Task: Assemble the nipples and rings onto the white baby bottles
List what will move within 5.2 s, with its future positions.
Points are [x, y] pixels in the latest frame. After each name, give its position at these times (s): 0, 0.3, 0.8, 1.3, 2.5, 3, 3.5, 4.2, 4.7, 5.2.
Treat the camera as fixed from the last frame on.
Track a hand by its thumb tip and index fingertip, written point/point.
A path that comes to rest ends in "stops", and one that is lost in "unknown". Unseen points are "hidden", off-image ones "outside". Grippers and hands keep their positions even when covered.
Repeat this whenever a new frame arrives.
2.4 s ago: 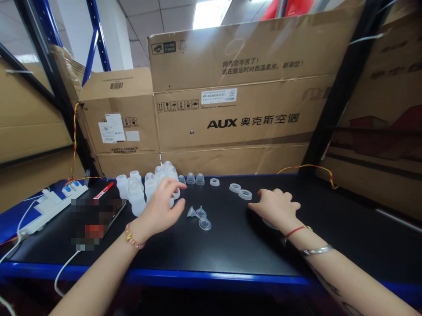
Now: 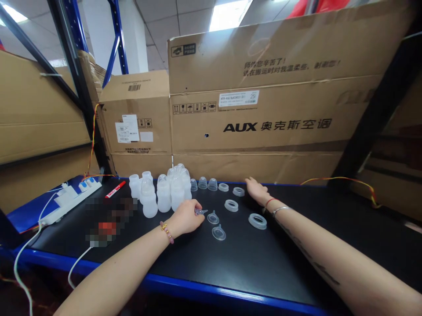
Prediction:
clear silicone nipple: [200, 212] [200, 211] [199, 211] [199, 209] [212, 201] [216, 201] [219, 200] [205, 195] stops
translucent screw ring: [258, 221] [258, 221] [258, 221] [251, 231] [218, 204] [221, 205] [221, 201] [207, 194] [209, 193] [206, 196]
translucent screw ring: [239, 191] [236, 191] [232, 198] [232, 198] [232, 198] [232, 198] hidden hidden hidden hidden
left hand: [203, 217]/[202, 211] [202, 216]/[202, 211] [203, 215]/[202, 209] [203, 213]/[204, 209] [220, 200]/[216, 196] [218, 196]/[214, 200] [222, 197]/[219, 196] [209, 190]/[209, 189] [210, 192]/[213, 189] [204, 196]/[209, 193]

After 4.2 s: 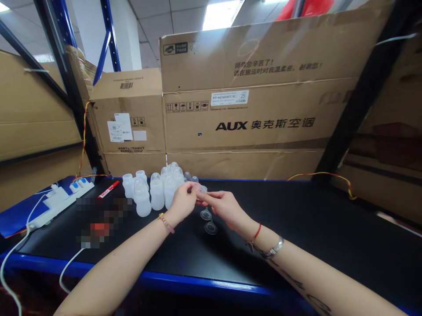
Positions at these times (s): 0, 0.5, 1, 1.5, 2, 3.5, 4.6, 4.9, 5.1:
right hand: [197, 192]/[201, 200] [202, 192]/[201, 196] [200, 197]/[205, 204] [206, 196]/[201, 201] [202, 192]/[202, 194] [204, 193]/[203, 196] [204, 192]/[204, 202] [200, 192]/[201, 196] [197, 192]/[203, 201]

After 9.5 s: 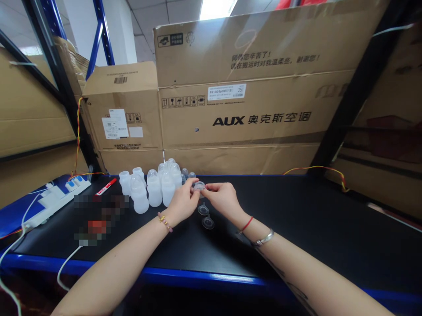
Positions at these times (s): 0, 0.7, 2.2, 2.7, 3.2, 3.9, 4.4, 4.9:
clear silicone nipple: [198, 186] [199, 187] [207, 182] [208, 181] [208, 181] [206, 178] [201, 176] [199, 178]
translucent screw ring: [198, 185] [199, 186] [207, 182] [208, 181] [208, 181] [206, 178] [201, 179] [199, 181]
white baby bottle: [125, 183] [125, 183] [125, 183] [127, 183] [108, 169] [195, 199] [192, 200] [191, 206]
left hand: [198, 190]/[201, 181] [200, 187]/[202, 186] [125, 179]/[119, 164] [131, 183]/[131, 180] [116, 168]/[101, 167] [207, 194]/[196, 175] [201, 187]/[204, 179] [197, 175]/[208, 189]
right hand: [202, 190]/[200, 192] [204, 188]/[202, 196] [209, 182]/[209, 189] [211, 181]/[210, 187] [211, 180]/[210, 185] [209, 176]/[209, 184] [204, 179]/[211, 190] [202, 182]/[206, 191]

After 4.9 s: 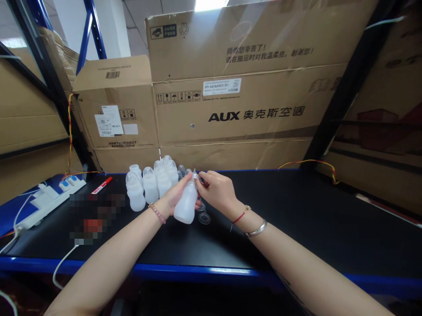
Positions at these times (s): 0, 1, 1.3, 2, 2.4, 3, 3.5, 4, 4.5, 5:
clear silicone nipple: [194, 174] [188, 169] [186, 160] [194, 164] [191, 163] [193, 164] [193, 163] [190, 163] [186, 165] [190, 161]
translucent screw ring: [195, 177] [189, 174] [189, 166] [193, 171] [192, 169] [195, 170] [194, 169] [191, 169] [189, 170] [193, 167]
white baby bottle: [187, 202] [192, 197] [196, 187] [196, 191] [196, 191] [200, 188] [197, 189] [196, 191] [197, 186] [199, 187]
left hand: [193, 171]/[204, 185] [188, 167]/[197, 179] [189, 161]/[192, 168] [198, 168]/[196, 172] [197, 169]/[197, 167] [201, 175]/[200, 164] [197, 168]/[200, 160] [200, 165]/[197, 165] [194, 162]/[192, 165] [197, 167]/[197, 162]
right hand: [198, 178]/[202, 187] [206, 164]/[204, 176] [192, 182]/[193, 183] [187, 194]/[188, 190] [188, 194]/[190, 189] [192, 192]/[193, 185] [189, 195]/[190, 188] [188, 196]/[189, 192] [192, 195]/[193, 192] [191, 192]/[193, 190]

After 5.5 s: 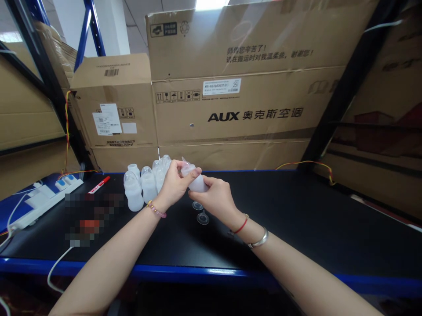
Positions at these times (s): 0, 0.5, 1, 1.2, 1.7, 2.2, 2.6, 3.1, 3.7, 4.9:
clear silicone nipple: [185, 163] [189, 161] [188, 163] [189, 163] [190, 163] [186, 166] [189, 163] [196, 163] stops
translucent screw ring: [189, 169] [192, 168] [192, 170] [192, 169] [193, 170] [189, 171] [192, 170] [199, 171] stops
white baby bottle: [196, 184] [197, 188] [198, 189] [198, 189] [198, 188] [196, 191] [198, 191] [204, 194] stops
left hand: [200, 169]/[188, 166] [197, 167]/[196, 161] [198, 170]/[196, 166] [197, 168]/[198, 165] [193, 163]/[198, 158] [195, 164]/[193, 155] [195, 166]/[194, 157] [196, 171]/[198, 158] [198, 169]/[201, 163] [199, 170]/[202, 165]
right hand: [192, 191]/[192, 187] [191, 192]/[192, 191] [192, 194]/[194, 193] [191, 194]/[193, 192] [192, 193]/[194, 191] [189, 197]/[192, 195] [191, 196]/[192, 194] [199, 197]/[198, 196] [199, 203]/[199, 200] [197, 203]/[198, 199]

